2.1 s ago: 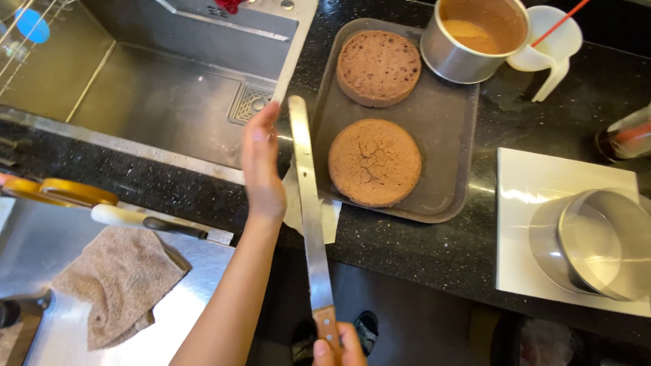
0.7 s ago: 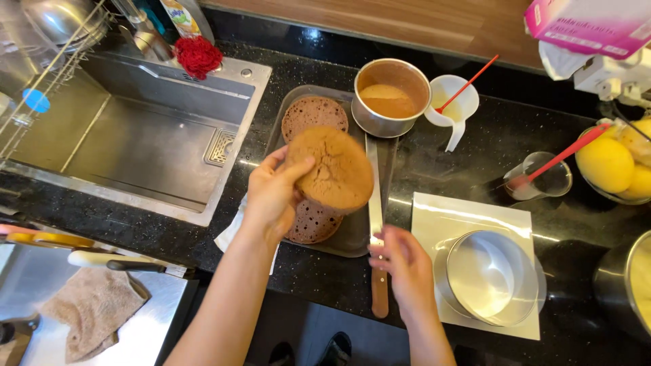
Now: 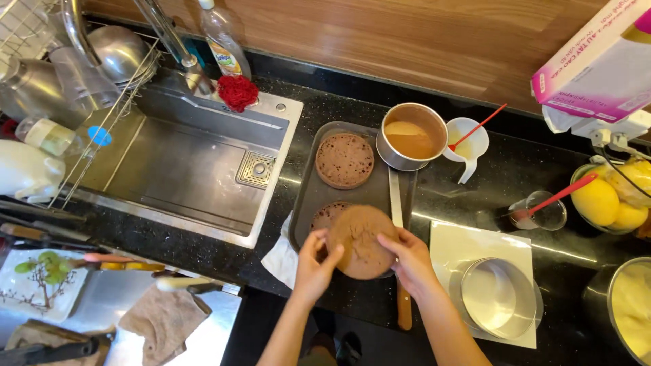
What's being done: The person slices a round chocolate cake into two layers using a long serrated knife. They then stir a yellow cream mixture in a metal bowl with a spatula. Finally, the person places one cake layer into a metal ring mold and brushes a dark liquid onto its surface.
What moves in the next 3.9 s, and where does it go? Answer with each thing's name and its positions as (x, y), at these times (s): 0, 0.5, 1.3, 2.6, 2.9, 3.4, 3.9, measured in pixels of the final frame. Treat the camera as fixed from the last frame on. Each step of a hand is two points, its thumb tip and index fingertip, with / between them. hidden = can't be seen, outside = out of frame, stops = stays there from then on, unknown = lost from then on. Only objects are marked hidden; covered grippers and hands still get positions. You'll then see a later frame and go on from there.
chocolate cake layer with cracked top: (362, 242) (388, 237) (435, 239) (350, 228) (351, 227) (345, 228) (353, 223)
porous cut chocolate cake layer: (330, 220) (345, 242) (349, 235) hidden hidden hidden hidden
left hand: (344, 245)/(331, 229) (340, 234)/(312, 217) (351, 225)/(334, 211) (314, 231)/(304, 219) (315, 228)/(305, 215) (321, 209)/(322, 196) (330, 183)/(320, 172)
right hand: (378, 235)/(382, 227) (400, 233)/(408, 226) (439, 236)/(458, 224) (356, 219)/(366, 207) (368, 216)/(380, 203) (351, 195)/(348, 194) (384, 210)/(382, 202)

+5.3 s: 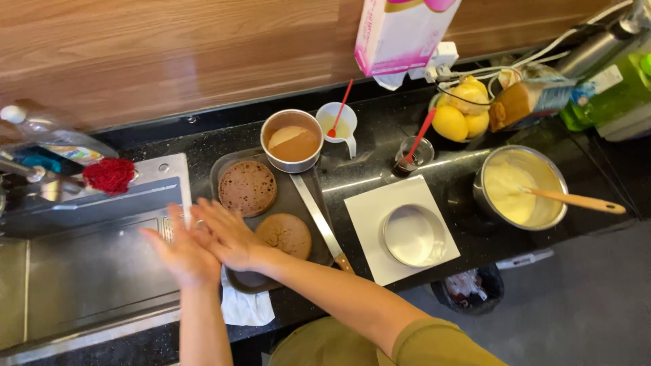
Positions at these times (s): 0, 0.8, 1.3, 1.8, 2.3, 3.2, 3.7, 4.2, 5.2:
white plastic measuring cup: (337, 122) (337, 122) (337, 122) (351, 133) (399, 162) (563, 176) (560, 167) (559, 162) (568, 166)
thin red plastic spoon: (341, 109) (341, 109) (341, 109) (358, 122) (413, 150) (608, 184) (610, 187) (603, 186) (600, 188)
left hand: (139, 239)/(169, 207) (202, 189)/(193, 170) (359, 149)/(341, 151) (353, 150)/(357, 159) (388, 191)/(395, 198) (542, 187)/(531, 192) (548, 176)/(534, 178) stops
right hand: (197, 238)/(189, 209) (255, 210)/(258, 195) (434, 207)/(425, 201) (511, 215)/(503, 215) (491, 195)/(482, 181) (636, 186)/(614, 185) (632, 191)/(614, 189) (624, 190)/(607, 186) (616, 194)/(601, 188)

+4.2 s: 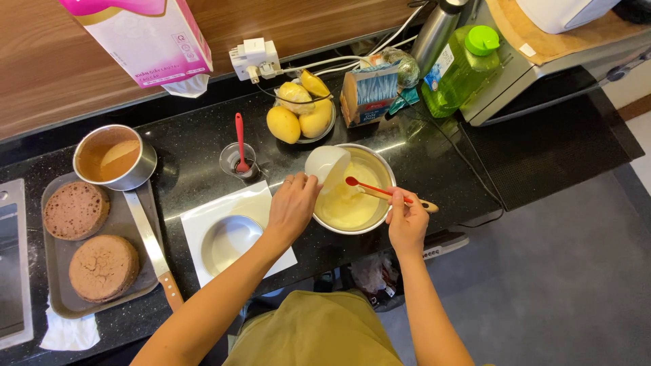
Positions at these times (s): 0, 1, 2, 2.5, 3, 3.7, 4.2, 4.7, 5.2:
white plastic measuring cup: (327, 168) (332, 173) (233, 171) (179, 171) (177, 161) stops
thin red plastic spoon: (377, 190) (375, 192) (259, 172) (197, 162) (189, 147) stops
spatula with wooden handle: (389, 198) (389, 198) (374, 194) (379, 197) (395, 204) (379, 208) (365, 230) (377, 214) (365, 202)
metal bowl of yellow cream: (352, 189) (352, 189) (352, 189) (352, 189) (352, 189) (351, 194) (348, 198) (346, 197) (334, 193)
left hand: (321, 183)/(309, 189) (315, 187)/(309, 187) (206, 201)/(218, 206) (170, 193)/(177, 200) (276, 193)/(270, 192) (299, 218)/(326, 231) (287, 198)/(311, 213) (287, 176)/(304, 192) (295, 230)/(329, 237)
right hand: (399, 192)/(390, 188) (392, 198)/(384, 191) (373, 186)/(380, 173) (382, 193)/(401, 206) (403, 200)/(415, 211) (386, 205)/(399, 222) (374, 229)/(384, 244) (388, 220)/(395, 220) (370, 201)/(379, 214)

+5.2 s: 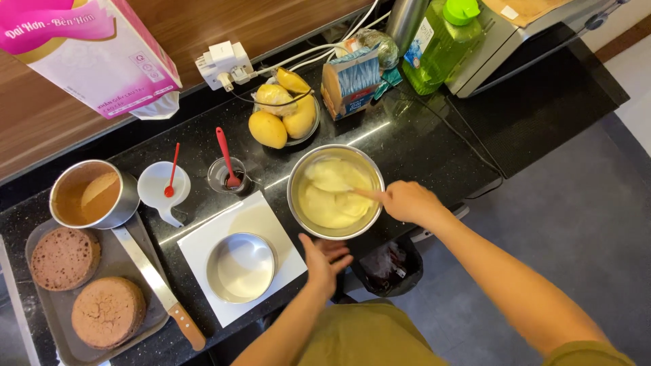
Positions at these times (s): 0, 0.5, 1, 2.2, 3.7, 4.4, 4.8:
spatula with wooden handle: (366, 193) (350, 218) (372, 204) (361, 203) (365, 194) (363, 191) (344, 216)
left hand: (301, 235)/(336, 236) (272, 206)/(301, 212) (274, 180)/(297, 193) (298, 234)/(330, 240) (291, 232)/(324, 233) (287, 223)/(320, 225) (267, 193)/(297, 202)
right hand: (374, 194)/(384, 205) (364, 217)/(379, 231) (387, 212)/(395, 213) (371, 200)/(384, 218) (374, 194)/(382, 207) (354, 185)/(380, 200) (359, 212)/(372, 224)

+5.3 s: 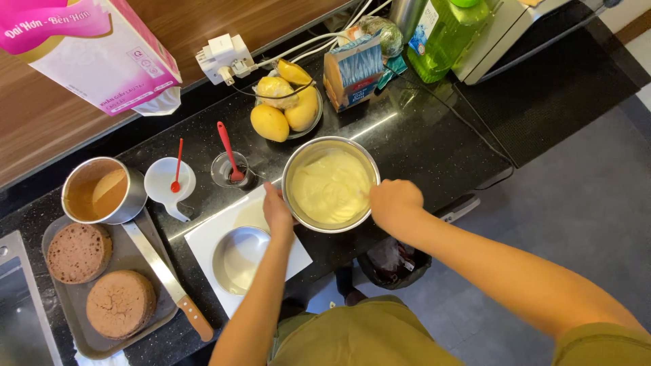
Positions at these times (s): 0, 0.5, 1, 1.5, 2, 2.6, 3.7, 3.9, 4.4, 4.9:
spatula with wooden handle: (368, 196) (365, 189) (356, 211) (373, 199) (356, 195) (353, 209) (374, 196) (353, 218) (367, 193) (356, 199)
metal bowl of yellow cream: (331, 184) (340, 182) (342, 186) (343, 185) (337, 192) (337, 192) (337, 184) (338, 187) (331, 188) (344, 187)
left hand: (267, 181)/(290, 192) (301, 230)/(337, 230) (277, 203)/(309, 204) (279, 174)/(298, 185) (302, 233)/(343, 234) (302, 236)/(335, 237) (274, 184)/(294, 192) (267, 185)/(297, 193) (264, 200)/(288, 201) (306, 236)/(350, 241)
right hand: (377, 201)/(387, 207) (378, 192)/(386, 209) (367, 210)/(380, 223) (385, 209)/(393, 211) (371, 198)/(382, 216) (363, 208)/(374, 225) (383, 208)/(390, 208) (362, 217)/(378, 227) (373, 203)/(387, 203) (370, 201)/(379, 219)

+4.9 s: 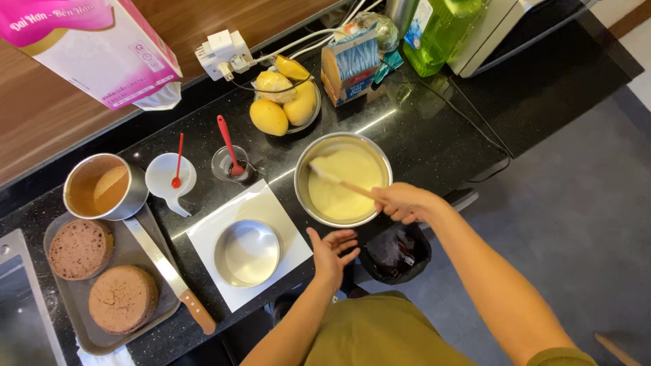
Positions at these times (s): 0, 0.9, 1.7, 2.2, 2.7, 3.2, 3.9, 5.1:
spatula with wooden handle: (356, 189) (373, 181) (369, 185) (351, 195) (358, 212) (376, 181) (365, 179) (351, 190)
metal bowl of yellow cream: (343, 180) (343, 180) (331, 178) (341, 181) (342, 180) (337, 175) (330, 176) (337, 175)
left hand: (307, 228)/(351, 233) (288, 212)/(320, 216) (270, 201)/(298, 202) (304, 226)/(340, 227) (274, 173)/(299, 184) (275, 189)/(298, 195) (276, 205)/(303, 211) (298, 217)/(326, 219)
right hand: (370, 191)/(379, 209) (376, 179)/(389, 190) (380, 190)/(386, 192) (364, 196)/(374, 214) (375, 210)/(387, 215) (387, 188)/(393, 189) (372, 176)/(387, 187) (361, 190)/(370, 206)

